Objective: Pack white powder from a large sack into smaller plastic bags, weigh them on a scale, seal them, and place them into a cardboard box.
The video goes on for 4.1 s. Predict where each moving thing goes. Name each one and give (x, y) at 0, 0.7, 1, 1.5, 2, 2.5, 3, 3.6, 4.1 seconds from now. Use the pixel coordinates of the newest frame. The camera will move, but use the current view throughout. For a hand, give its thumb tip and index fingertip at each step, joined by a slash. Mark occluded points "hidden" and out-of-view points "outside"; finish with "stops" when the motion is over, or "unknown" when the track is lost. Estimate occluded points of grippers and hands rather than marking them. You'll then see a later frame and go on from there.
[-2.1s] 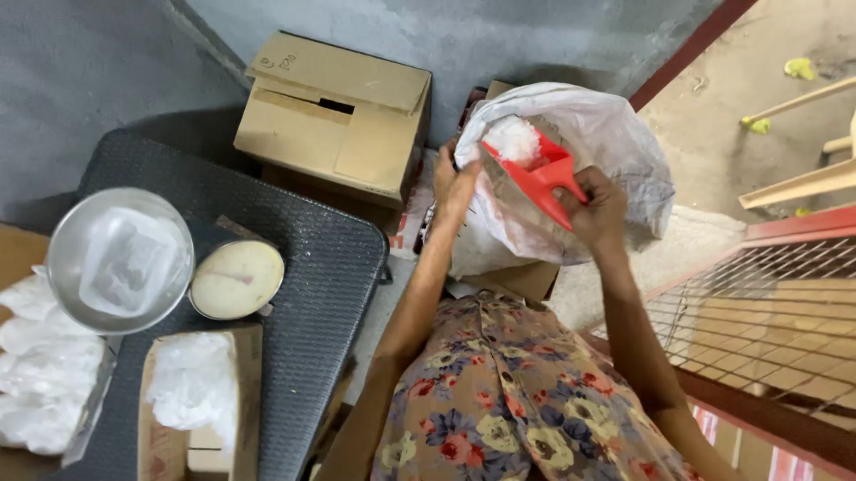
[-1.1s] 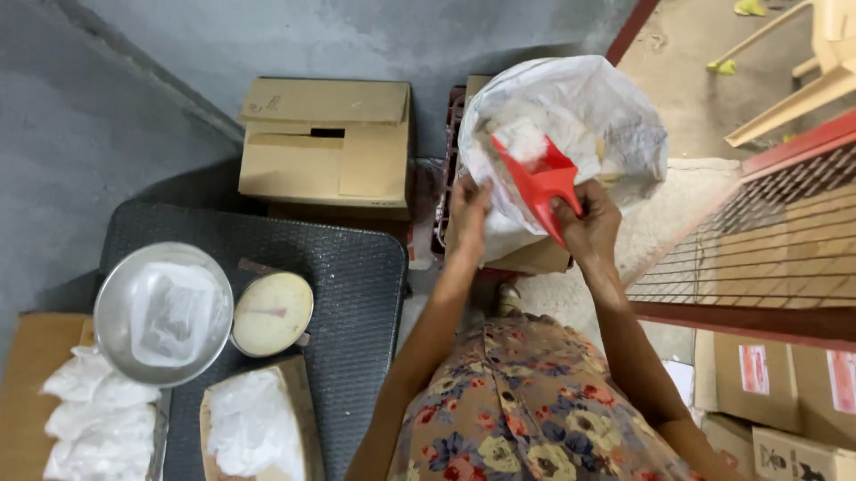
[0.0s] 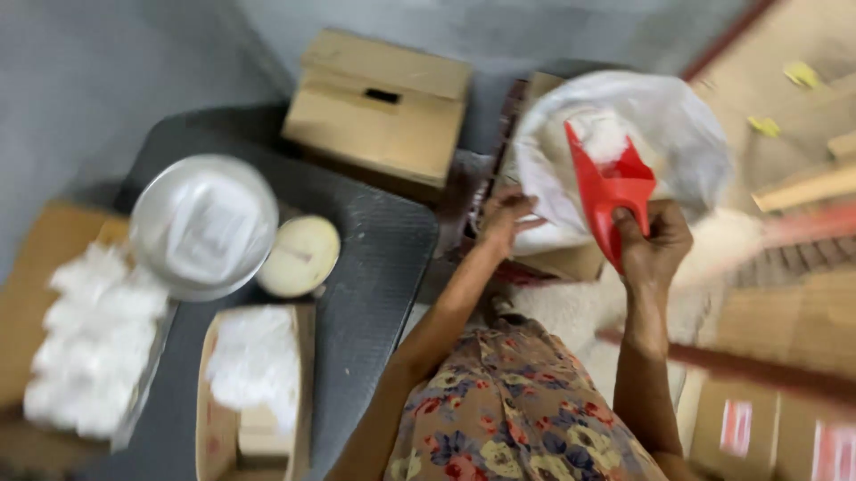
red plastic scoop: (613, 184) (340, 204) (218, 255) (163, 289) (113, 297) (95, 297) (119, 280) (94, 282) (119, 284)
small clear plastic bag: (211, 227) (211, 227) (211, 227) (209, 232) (201, 244) (198, 245) (193, 250) (183, 250) (167, 265)
large white sack: (618, 158) (381, 336) stops
left hand: (532, 199)/(525, 192) (342, 259)/(335, 247) (150, 337)/(132, 331) (123, 289)/(92, 283) (96, 296)/(98, 290) (94, 300)/(100, 289) (97, 295)/(100, 281) (104, 284)/(106, 271) (89, 281)/(85, 267)
right hand: (623, 212)/(636, 220) (370, 214)/(385, 209) (250, 253)/(255, 244) (183, 284)/(181, 264) (121, 278)/(104, 276) (105, 276)/(82, 281) (129, 258)/(124, 263) (117, 265)/(81, 262) (137, 273)/(103, 261)

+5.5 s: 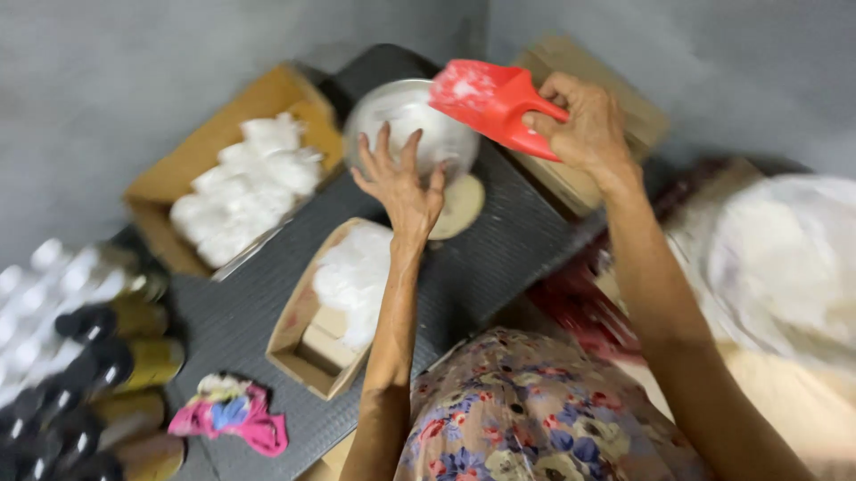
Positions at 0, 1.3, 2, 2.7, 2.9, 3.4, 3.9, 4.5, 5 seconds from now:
red plastic scoop: (495, 103) (782, 220) (772, 251) (812, 218) (841, 244) outside outside outside (798, 192)
large white sack: (782, 267) outside (813, 259) (817, 261) (828, 270) outside outside (732, 291) (732, 291)
left hand: (445, 168)/(422, 135) (763, 253)/(751, 218) (666, 198)/(663, 205) (674, 203)/(671, 206) (683, 203)/(676, 208) (806, 217)/(793, 193) (823, 224)/(820, 186) (801, 276)/(841, 254) (626, 256)/(615, 218)
right hand: (531, 123)/(546, 104) (828, 236)/(824, 238) (792, 258)/(800, 259) (821, 240)/(842, 232) outside outside outside outside (838, 236)/outside

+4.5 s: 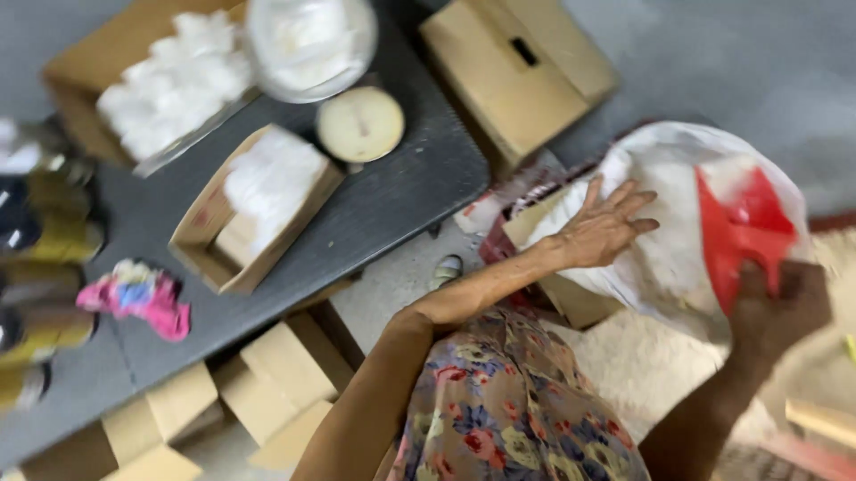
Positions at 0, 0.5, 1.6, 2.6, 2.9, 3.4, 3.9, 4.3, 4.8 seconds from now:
red plastic scoop: (746, 230) (611, 155) (238, 65) (203, 52) (235, 50) (250, 38) (500, 120) (657, 262) (654, 263)
small clear plastic bag: (310, 37) (310, 37) (275, 79) (272, 84) (274, 75) (267, 65) (273, 45) stops
left hand: (619, 242)/(652, 225) (467, 196)/(460, 157) (222, 61)/(221, 55) (212, 51)/(220, 43) (213, 54)/(219, 44) (208, 47)/(191, 24) (342, 71)/(334, 47) (549, 207)/(545, 179) (571, 246)/(565, 197)
right hand: (754, 277)/(769, 285) (630, 200)/(647, 200) (260, 67)/(256, 39) (222, 45)/(205, 26) (262, 43)/(235, 22) (288, 52)/(280, 27) (525, 158)/(557, 145) (671, 275)/(695, 273) (688, 259)/(688, 266)

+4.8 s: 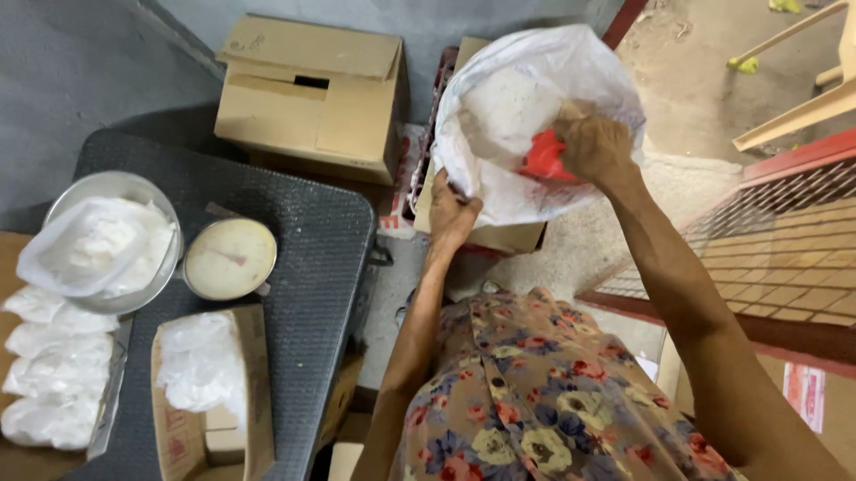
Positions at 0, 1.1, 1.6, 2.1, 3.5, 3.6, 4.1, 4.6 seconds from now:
red plastic scoop: (548, 156) (518, 143) (541, 145) (572, 145) (168, 271) (134, 288) (59, 341) (33, 342)
small clear plastic bag: (98, 249) (98, 249) (98, 249) (98, 249) (98, 293) (114, 288) (137, 292) (142, 283)
large white sack: (538, 124) (570, 144) (570, 148) (556, 139) stops
left hand: (477, 201)/(439, 168) (465, 157)/(464, 157) (441, 146)/(438, 141) (507, 141)/(512, 122) (64, 374)/(22, 378) (50, 376)/(22, 374) (53, 355)/(37, 351) (51, 348)/(56, 339)
right hand: (568, 133)/(573, 137) (525, 147)/(530, 129) (560, 159)/(570, 147) (593, 167)/(607, 162) (200, 268)/(202, 250) (165, 283)/(163, 263) (81, 331)/(59, 317) (36, 322)/outside

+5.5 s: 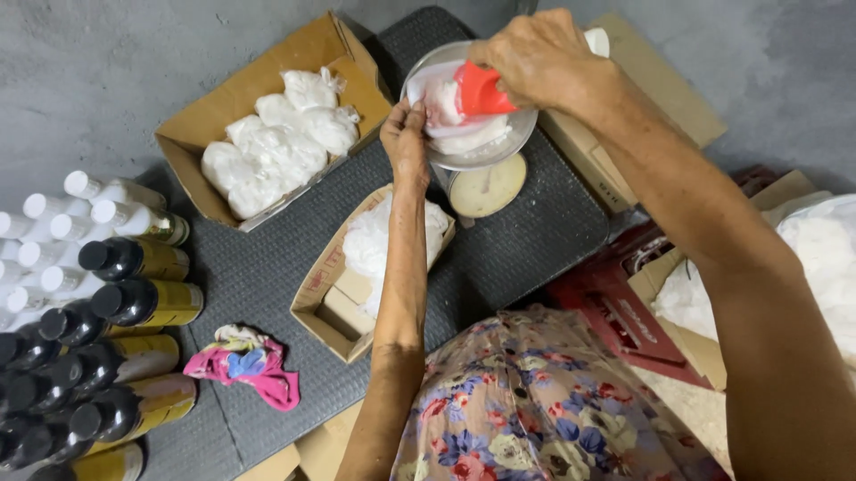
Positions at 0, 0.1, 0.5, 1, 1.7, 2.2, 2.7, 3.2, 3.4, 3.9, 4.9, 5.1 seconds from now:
red plastic scoop: (483, 91) (484, 89) (486, 91) (486, 73) (512, 87) (498, 77) (530, 46) (541, 41) (549, 43) (534, 60) (680, 81) outside
small clear plastic bag: (455, 110) (455, 109) (454, 105) (454, 104) (453, 101) (450, 99) (452, 98) (439, 98) stops
left hand: (419, 104)/(424, 96) (419, 104)/(423, 98) (421, 102)/(427, 98) (420, 99)/(426, 99) (434, 91)/(434, 75) (434, 96)/(429, 85) (479, 125)/(466, 90) (482, 97)/(479, 93) (478, 114)/(473, 98) (420, 108)/(384, 96) (576, 123)/(575, 101) (664, 160)/(665, 142)
right hand: (507, 82)/(478, 60) (511, 84)/(485, 56) (506, 77)/(492, 64) (513, 71)/(498, 47) (540, 87)/(526, 65) (522, 76)/(506, 52) (552, 47)/(552, 23) (574, 39)/(566, 16) (580, 42)/(574, 18) (563, 61)/(566, 33) (719, 109)/(752, 94) outside

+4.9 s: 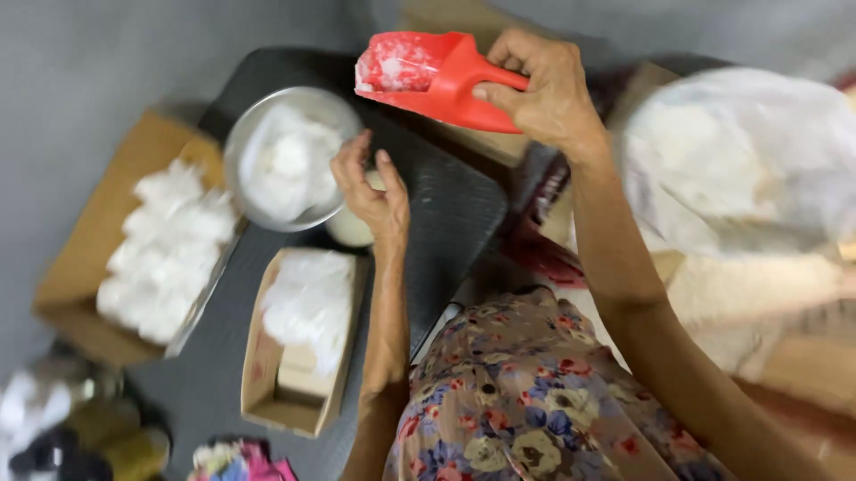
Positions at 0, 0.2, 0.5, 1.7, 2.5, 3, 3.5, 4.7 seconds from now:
red plastic scoop: (439, 80) (637, 73) (768, 141) (709, 130) (717, 132) (750, 126) (697, 112) (271, 175)
large white sack: (729, 163) (729, 163) (729, 163) (807, 133) (808, 127) (812, 112) (721, 150) (583, 242)
left hand: (381, 151)/(367, 134) (485, 138)/(476, 122) (590, 138)/(581, 121) (676, 157)/(642, 120) (670, 152)/(644, 120) (680, 137)/(653, 105) (612, 147)/(588, 149) (232, 183)/(235, 186)
right hand: (483, 90)/(500, 66) (679, 101)/(711, 82) (798, 147)/(823, 134) (728, 140)/(735, 123) (739, 144)/(750, 122) (785, 150)/(811, 138) (748, 132)/(777, 127) (297, 171)/(282, 153)

